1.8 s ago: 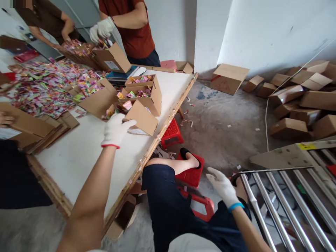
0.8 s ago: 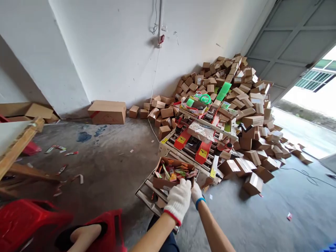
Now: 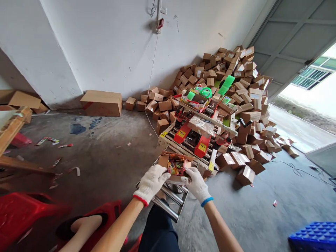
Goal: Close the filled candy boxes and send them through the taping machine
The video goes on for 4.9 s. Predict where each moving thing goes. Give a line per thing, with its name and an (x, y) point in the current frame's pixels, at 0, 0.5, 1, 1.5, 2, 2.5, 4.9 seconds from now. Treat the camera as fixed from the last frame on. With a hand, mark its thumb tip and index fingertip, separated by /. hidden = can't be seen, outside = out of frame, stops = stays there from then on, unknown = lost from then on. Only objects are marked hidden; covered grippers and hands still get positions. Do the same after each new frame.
cardboard candy box: (175, 168) (174, 169) (173, 171) (169, 171) (167, 173) (173, 171) hidden
left hand: (167, 174)/(166, 173) (169, 165)/(160, 153) (166, 167)/(161, 155) (166, 167)/(159, 158) (166, 169)/(159, 163) (167, 175)/(159, 160) unknown
right hand: (183, 179)/(183, 170) (180, 170)/(184, 168) (171, 166)/(175, 166) (174, 172)/(178, 156) (175, 169)/(176, 161) (167, 168)/(166, 168) outside

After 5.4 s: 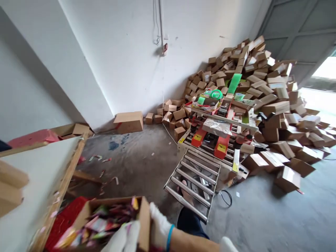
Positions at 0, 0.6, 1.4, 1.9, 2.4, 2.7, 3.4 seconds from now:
cardboard candy box: (103, 222) (190, 170) (191, 173) (191, 174) (186, 174) (186, 173) (191, 179)

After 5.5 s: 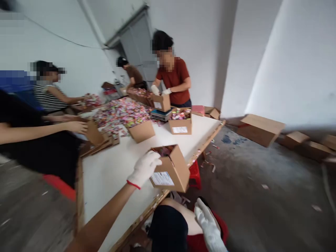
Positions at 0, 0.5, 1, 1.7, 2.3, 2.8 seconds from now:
cardboard candy box: (169, 168) (241, 248) outside hidden outside outside
left hand: (160, 161)/(161, 163) outside unknown

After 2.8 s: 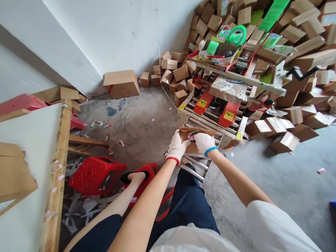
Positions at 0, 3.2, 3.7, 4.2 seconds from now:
cardboard candy box: (15, 176) outside (192, 152) (192, 151)
left hand: (188, 141)/(178, 130) (121, 218)/(116, 228) (218, 163)/(215, 158) (188, 163)/(184, 147)

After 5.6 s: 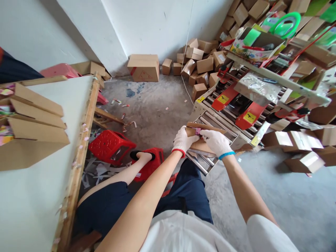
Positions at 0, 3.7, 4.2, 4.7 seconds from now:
cardboard candy box: (29, 143) (219, 142) (211, 140) (208, 143)
left hand: (198, 137)/(187, 128) (219, 158)/(218, 148) (201, 149)/(202, 142) (199, 137)/(188, 123)

